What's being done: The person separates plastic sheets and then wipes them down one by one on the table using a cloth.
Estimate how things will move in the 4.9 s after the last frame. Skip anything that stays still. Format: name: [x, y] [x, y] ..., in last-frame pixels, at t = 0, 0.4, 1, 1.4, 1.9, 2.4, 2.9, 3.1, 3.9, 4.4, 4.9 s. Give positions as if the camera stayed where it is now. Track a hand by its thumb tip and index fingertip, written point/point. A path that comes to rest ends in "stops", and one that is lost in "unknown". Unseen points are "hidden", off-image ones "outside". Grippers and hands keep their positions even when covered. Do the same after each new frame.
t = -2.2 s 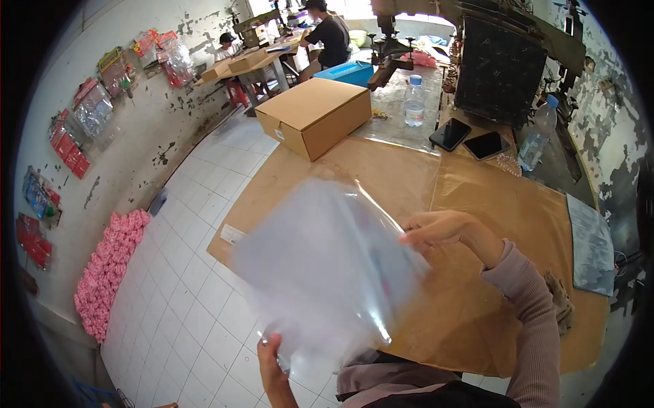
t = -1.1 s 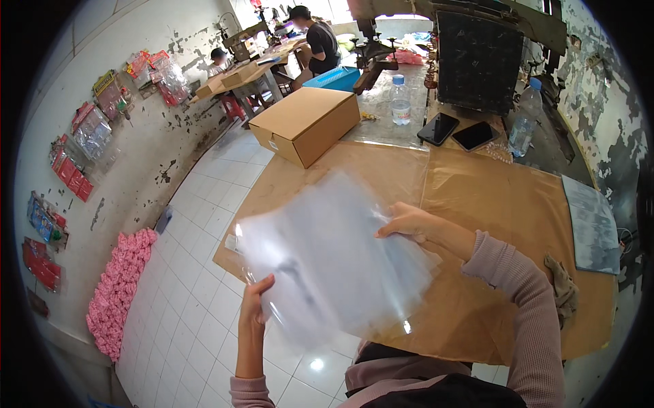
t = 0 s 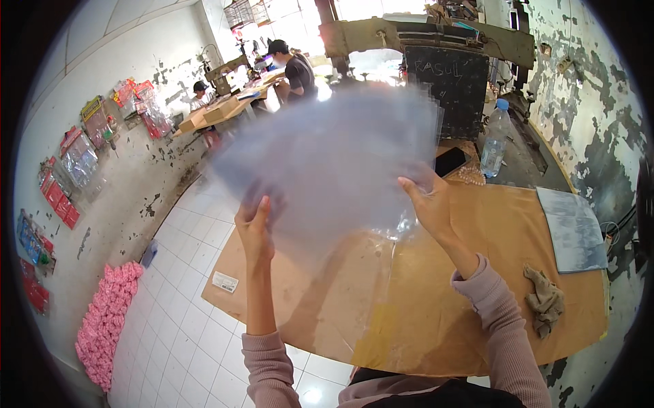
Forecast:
stack of translucent plastic sheets: [332, 165] [352, 168] [352, 167] [396, 239] [397, 248] [408, 241] [406, 170] [403, 155] [397, 176] [408, 175] [429, 180]
left hand: [270, 199]/[257, 179] [300, 197]/[287, 176] [268, 182]/[268, 171] [348, 282]/[352, 278] [318, 232]/[329, 241] [353, 226]/[348, 220] [345, 189]/[329, 170] [335, 169]/[317, 154] [310, 169]/[309, 149] [329, 161]/[326, 151] [365, 216]/[351, 190]
right hand: [398, 182]/[403, 161] [409, 196]/[421, 170] [416, 154]/[419, 137] [386, 186]/[379, 173] [453, 229]/[464, 237] [451, 228]/[449, 228] [453, 204]/[466, 182] [451, 189]/[465, 169] [485, 162]/[488, 139] [477, 168]/[478, 156] [489, 215]/[491, 205]

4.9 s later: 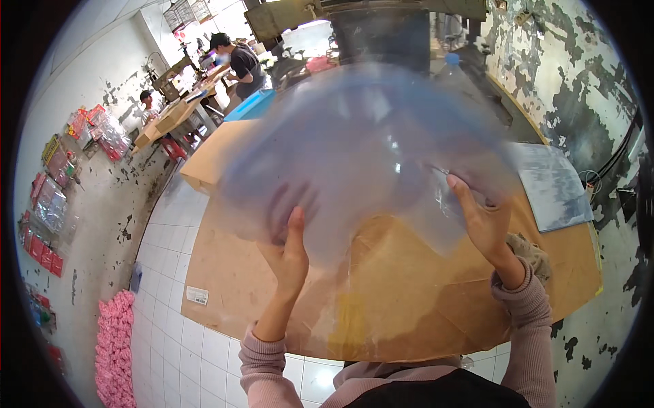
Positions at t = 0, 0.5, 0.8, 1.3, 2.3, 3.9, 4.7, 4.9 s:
stack of translucent plastic sheets: [368, 158] [372, 168] [366, 170] [422, 214] hidden hidden hidden hidden
left hand: [303, 211]/[285, 185] [289, 221]/[267, 196] [292, 231]/[281, 218] [341, 172]/[344, 168] [310, 169]/[314, 164] [310, 177]/[313, 169] [533, 240]/[534, 235] [539, 232]/[541, 227]
right hand: [447, 185]/[449, 174] [446, 196]/[448, 188] [435, 215]/[447, 191] [496, 246]/[495, 218] unknown

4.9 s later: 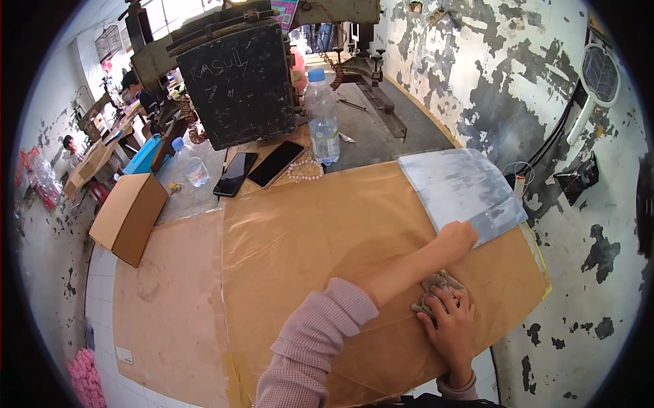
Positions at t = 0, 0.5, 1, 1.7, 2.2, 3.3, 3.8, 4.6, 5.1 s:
gray-beige cloth: [439, 293] [439, 293] [448, 296] [237, 332] [244, 387] [417, 290] [419, 293] [274, 392] [241, 367]
clear plastic sheet: [464, 198] [489, 165] [342, 307] [286, 302] [295, 300] [298, 343] [304, 307] [311, 326] [296, 320]
left hand: [459, 249]/[461, 242] [468, 117]/[475, 113] [285, 357]/[299, 345] [290, 398]/[296, 380] [296, 398]/[296, 381] outside [199, 256]/[206, 248] [283, 399]/[277, 394] [287, 399]/[288, 402]
right hand: [420, 316]/[428, 300] [418, 315]/[426, 301] [464, 289]/[462, 282] [266, 335]/[250, 325] [282, 373]/[262, 371] [437, 281]/[436, 264] [438, 280]/[438, 262] [293, 397]/[284, 384] [295, 395]/[260, 375]

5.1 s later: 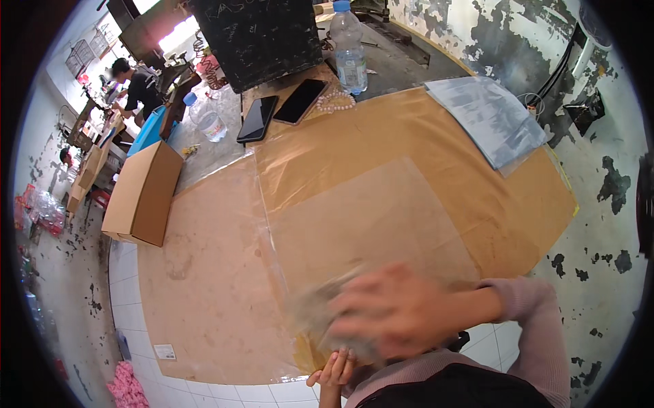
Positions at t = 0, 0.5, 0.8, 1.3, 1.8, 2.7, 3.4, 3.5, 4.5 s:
gray-beige cloth: [335, 314] [280, 175] [340, 320] [428, 128] [478, 182] [472, 199] [472, 199] [472, 199] [502, 182]
clear plastic sheet: [368, 250] [376, 250] [366, 245] [209, 283] [195, 294] stops
clear plastic sheet: hidden hidden hidden hidden hidden [494, 119] [504, 111] [498, 116] [397, 221]
left hand: [350, 352]/[352, 354] [363, 347]/[362, 350] [348, 352]/[345, 333] [233, 355]/[202, 337] [231, 343]/[221, 318] unknown
right hand: [381, 338]/[343, 323] [298, 188]/[288, 175] [377, 313]/[350, 314] [423, 146]/[419, 131] [458, 198]/[467, 180] [499, 158]/[501, 152] [540, 90]/[537, 92] [538, 87]/[534, 89] [504, 147]/[498, 147]

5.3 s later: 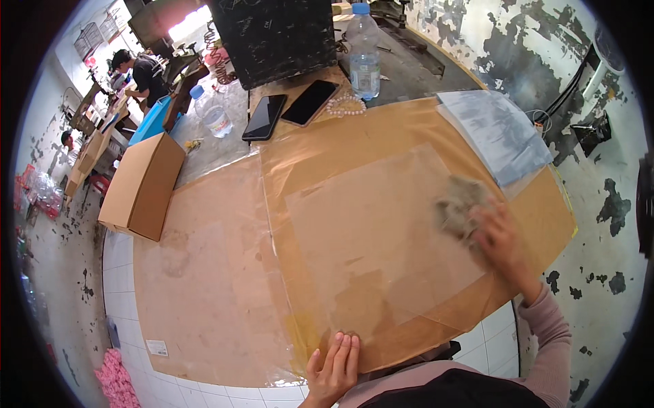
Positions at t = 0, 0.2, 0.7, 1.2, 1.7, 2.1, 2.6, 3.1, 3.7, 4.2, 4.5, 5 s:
gray-beige cloth: [462, 209] [443, 231] [282, 180] [361, 161] [383, 277] [468, 193] [502, 185] [346, 330] [318, 332] [284, 202] [429, 212] [451, 197]
clear plastic sheet: [380, 240] [368, 245] [369, 241] [369, 248] [372, 251] [378, 284] [387, 232] [379, 238] [369, 242] [349, 251] [373, 248] [368, 251]
left hand: [348, 349]/[349, 342] [350, 349]/[351, 345] [350, 356]/[350, 342] [357, 358]/[354, 341] [344, 359]/[351, 343] [342, 385]/[346, 382] [256, 182]/[247, 166] [367, 383]/[359, 348] [356, 365]/[365, 343] [376, 369]/[367, 333] [373, 363]/[363, 332] [320, 267]/[285, 242]
right hand: [472, 239]/[466, 224] [443, 245]/[435, 225] [275, 195]/[263, 181] [376, 179]/[371, 172] [418, 283]/[401, 276] [474, 201]/[464, 186] [508, 182]/[506, 160] [369, 337]/[356, 328] [360, 327]/[334, 325] [303, 221]/[280, 218] [447, 224]/[432, 214] [465, 200]/[449, 185]

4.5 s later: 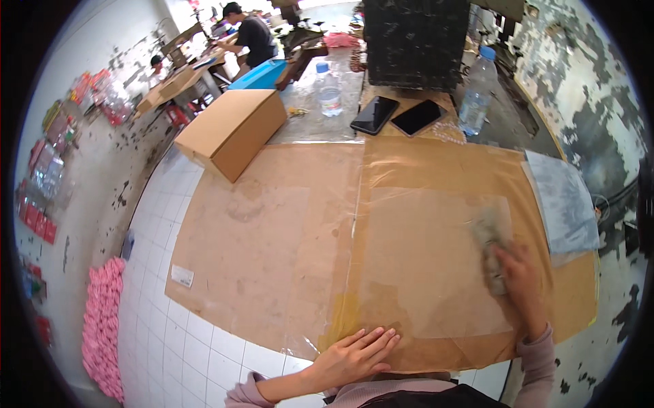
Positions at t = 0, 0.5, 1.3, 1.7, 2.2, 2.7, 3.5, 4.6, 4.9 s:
gray-beige cloth: [494, 250] [514, 244] [517, 243] [519, 245] [532, 272] [540, 307] [532, 304] [364, 314] [494, 278]
clear plastic sheet: [435, 263] [436, 261] [256, 267] [238, 258] [252, 248] stops
clear plastic sheet: hidden hidden hidden hidden hidden [570, 210] [578, 207] [446, 265] [429, 261]
left hand: [391, 366]/[398, 333] [385, 261]/[366, 227] [232, 234]/[221, 223] [203, 230]/[194, 221] [211, 237]/[192, 210] [528, 265]/[537, 249] [566, 161]/[566, 161] [367, 360]/[361, 353] [365, 347]/[366, 342]
right hand: [502, 267]/[494, 253] [523, 252]/[516, 233] [527, 248]/[521, 231] [529, 248]/[523, 233] [546, 265]/[541, 260] [533, 304]/[552, 292] [536, 304]/[549, 296] [375, 356]/[377, 330] [494, 296]/[501, 284]

